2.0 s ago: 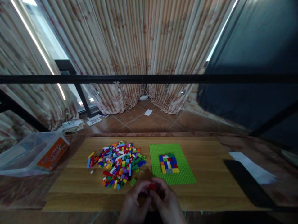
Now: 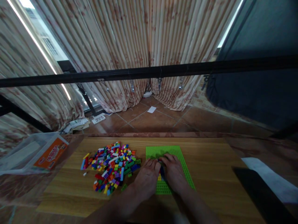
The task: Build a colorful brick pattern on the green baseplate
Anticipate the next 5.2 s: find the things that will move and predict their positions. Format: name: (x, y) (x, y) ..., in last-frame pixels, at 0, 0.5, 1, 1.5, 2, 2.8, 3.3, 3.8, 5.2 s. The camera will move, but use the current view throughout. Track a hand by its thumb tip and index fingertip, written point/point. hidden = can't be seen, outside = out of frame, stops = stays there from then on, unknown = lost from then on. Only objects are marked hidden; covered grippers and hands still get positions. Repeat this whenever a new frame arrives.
red brick: (157, 168) (159, 167) (158, 160) (162, 160) stops
left hand: (154, 178)/(162, 169) (156, 172)/(159, 168) (157, 164)/(160, 161) (164, 163)/(161, 160) (164, 164)/(161, 158) (163, 161)/(166, 160) (164, 163)/(166, 157) (163, 160)/(167, 158) (159, 159)/(163, 153)
right hand: (166, 165)/(159, 160) (179, 162)/(171, 154) (197, 164)/(193, 159) (198, 164)/(194, 160) stops

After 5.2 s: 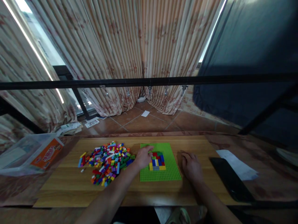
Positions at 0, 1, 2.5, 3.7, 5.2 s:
blue rectangular brick: (130, 162) (130, 162) (137, 159) (154, 160) (134, 172)
left hand: (151, 154)/(155, 149) (116, 181)/(120, 176) (137, 160)/(140, 155) (154, 164)/(155, 157) (121, 182)/(124, 177)

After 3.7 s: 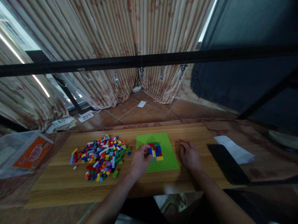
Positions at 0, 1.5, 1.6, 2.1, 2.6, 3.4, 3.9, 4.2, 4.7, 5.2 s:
blue rectangular brick: (150, 151) (128, 165) stops
small orange brick: hidden hidden hidden hidden hidden hidden hidden (94, 143) (97, 150) (100, 152)
left hand: (150, 156)/(151, 148) (116, 176)/(119, 170) (118, 173)/(121, 168) (101, 161)/(107, 154) (101, 157)/(106, 155) (102, 152)/(102, 151) (95, 145)/(99, 142) (95, 146)/(98, 143) (98, 155)/(102, 150) (104, 155)/(106, 148)

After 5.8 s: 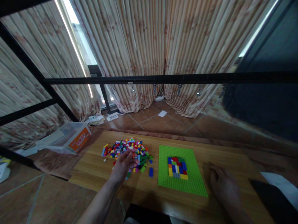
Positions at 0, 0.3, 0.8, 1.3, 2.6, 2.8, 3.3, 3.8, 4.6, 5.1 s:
small orange brick: (133, 154) hidden hidden hidden (146, 176) (146, 177) (141, 174) hidden hidden (176, 163)
left hand: (136, 153)/(136, 151) (134, 152)/(134, 157) (134, 155)/(136, 158) (141, 164)/(142, 164) (146, 171)/(149, 172) (147, 172)/(149, 174) (142, 168)/(142, 172) (132, 157)/(131, 160) (145, 158)/(147, 154) (176, 166)/(180, 163)

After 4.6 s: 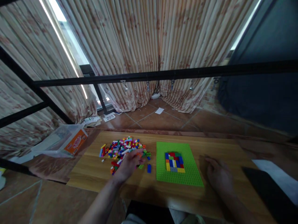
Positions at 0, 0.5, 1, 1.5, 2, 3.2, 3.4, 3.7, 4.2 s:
left hand: (142, 156)/(144, 152) (173, 161)/(176, 158) (175, 159)/(178, 157) (175, 160)/(178, 159) (177, 162)/(177, 162) (189, 176)/(182, 161) (189, 177)/(182, 161) (188, 176)/(182, 161) (169, 174)/(174, 162)

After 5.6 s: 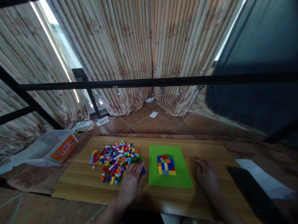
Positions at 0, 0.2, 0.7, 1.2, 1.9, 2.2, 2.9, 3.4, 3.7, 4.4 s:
left hand: (141, 175)/(146, 163) (142, 176)/(148, 164) (133, 162)/(138, 156) (134, 161)/(137, 158) (137, 156)/(140, 152) (158, 160)/(161, 158) (162, 161)/(164, 159) (164, 161)/(165, 161) (164, 160)/(166, 162) (171, 176)/(168, 161)

